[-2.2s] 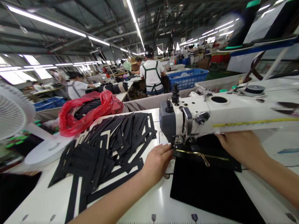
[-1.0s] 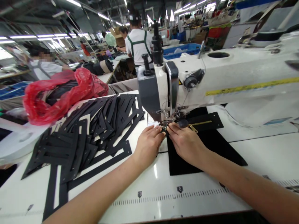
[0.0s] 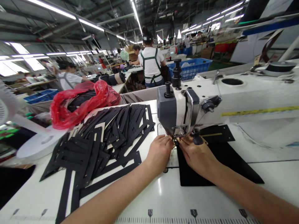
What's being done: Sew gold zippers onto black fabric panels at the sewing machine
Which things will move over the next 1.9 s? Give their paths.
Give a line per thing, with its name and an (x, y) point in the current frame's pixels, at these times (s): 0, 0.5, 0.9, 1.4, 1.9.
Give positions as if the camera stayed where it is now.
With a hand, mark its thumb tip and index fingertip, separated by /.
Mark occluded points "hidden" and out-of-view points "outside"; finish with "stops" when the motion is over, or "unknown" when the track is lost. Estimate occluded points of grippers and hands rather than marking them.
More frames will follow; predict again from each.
black fabric panel with gold zipper and trim: (215, 159) (216, 157) (220, 159) (253, 208) outside
left hand: (174, 144)/(175, 145) (175, 144)/(176, 146) (172, 150)/(177, 146) (203, 202)/(184, 171) outside/(198, 184)
right hand: (181, 145)/(177, 143) (183, 144)/(177, 144) (186, 148)/(184, 137) outside/(212, 194) outside/(215, 194)

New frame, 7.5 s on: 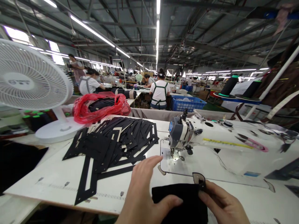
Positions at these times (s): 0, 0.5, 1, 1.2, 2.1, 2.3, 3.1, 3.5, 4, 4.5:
black fabric panel with gold zipper and trim: (182, 202) (185, 210) (188, 211) (188, 212) (183, 206) (183, 200) (181, 201) (181, 202) (182, 195) (193, 191)
left hand: (174, 192)/(165, 160) (191, 199)/(194, 192) (189, 192)/(191, 189) (189, 192)/(190, 188) (171, 200)/(173, 194) (164, 181)/(161, 184) (160, 174)/(159, 171) (161, 174)/(160, 170) (168, 168)/(165, 163) (165, 194)/(168, 182)

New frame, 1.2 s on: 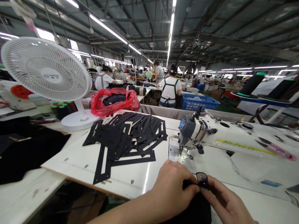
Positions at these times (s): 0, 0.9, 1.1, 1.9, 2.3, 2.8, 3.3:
black fabric panel with gold zipper and trim: (197, 208) (193, 201) (193, 196) (190, 197) (191, 198) (190, 192) (200, 190)
left hand: (199, 190)/(200, 187) (180, 194)/(183, 188) (174, 175)/(171, 178) (170, 169)/(169, 166) (171, 169)/(169, 165) (177, 165)/(173, 160) (173, 189)/(176, 178)

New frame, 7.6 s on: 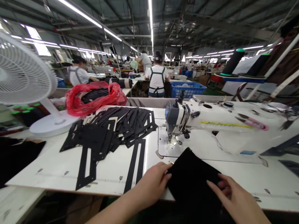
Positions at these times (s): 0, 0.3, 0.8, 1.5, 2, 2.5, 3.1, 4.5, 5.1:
black fabric panel with gold zipper: (194, 185) (196, 180) (190, 181) (187, 180) (185, 177) (186, 172) (188, 173) (190, 173) (187, 171)
left hand: (169, 175)/(176, 169) (180, 174)/(181, 174) (181, 167)/(178, 171) (171, 170)/(166, 166) (172, 200)/(169, 156) (174, 192)/(168, 150) (171, 192)/(168, 152) (173, 188)/(169, 148) (141, 197)/(145, 150)
right hand: (210, 181)/(215, 177) (198, 173)/(206, 161) (201, 181)/(197, 157) (198, 160)/(201, 151) (191, 157)/(193, 147) (195, 163)/(198, 152) (170, 171)/(167, 156) (190, 144)/(194, 145) (170, 162)/(167, 149)

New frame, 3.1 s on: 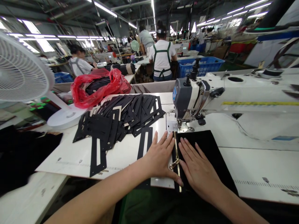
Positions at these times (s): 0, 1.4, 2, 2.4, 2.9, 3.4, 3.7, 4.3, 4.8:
black slotted trim strip: (145, 151) (145, 151) (144, 157) (146, 168) (147, 166) (180, 167) (178, 170) (171, 166) (172, 167)
left hand: (183, 183)/(178, 140) (185, 180)/(178, 136) (151, 187)/(152, 140) (128, 189)/(148, 159) (137, 156)/(148, 146) (174, 149)/(179, 141) (174, 150)/(178, 143) (173, 149)/(178, 144) (174, 148)/(177, 145)
right hand: (181, 161)/(177, 145) (204, 130)/(208, 131) (181, 151)/(177, 137) (188, 156)/(176, 161) (184, 150)/(179, 137) (186, 152)/(178, 140) (185, 150)/(177, 137) (182, 153)/(175, 138) (185, 152)/(178, 139)

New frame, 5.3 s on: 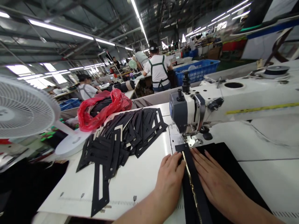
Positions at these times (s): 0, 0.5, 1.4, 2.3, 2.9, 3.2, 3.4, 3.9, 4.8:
black fabric panel with gold zipper: (219, 184) (220, 180) (222, 163) (223, 165) (221, 165) (221, 166) (225, 170) (229, 169) (220, 152)
black slotted trim strip: (192, 185) (194, 184) (198, 169) (199, 170) (198, 172) (184, 168) (194, 171) (198, 167) (194, 154)
left hand: (182, 167)/(188, 160) (185, 166)/(190, 159) (190, 153)/(194, 148) (190, 153)/(193, 147) (189, 151)/(193, 147) (185, 154)/(192, 146) (185, 161)/(195, 155) (193, 175)/(200, 168) (192, 158)/(195, 155)
right hand: (199, 172)/(186, 155) (201, 171)/(187, 153) (204, 157)/(192, 141) (205, 157)/(192, 143) (201, 153)/(189, 141) (200, 159)/(186, 142) (202, 172)/(193, 152) (217, 189)/(196, 169) (214, 169)/(192, 152)

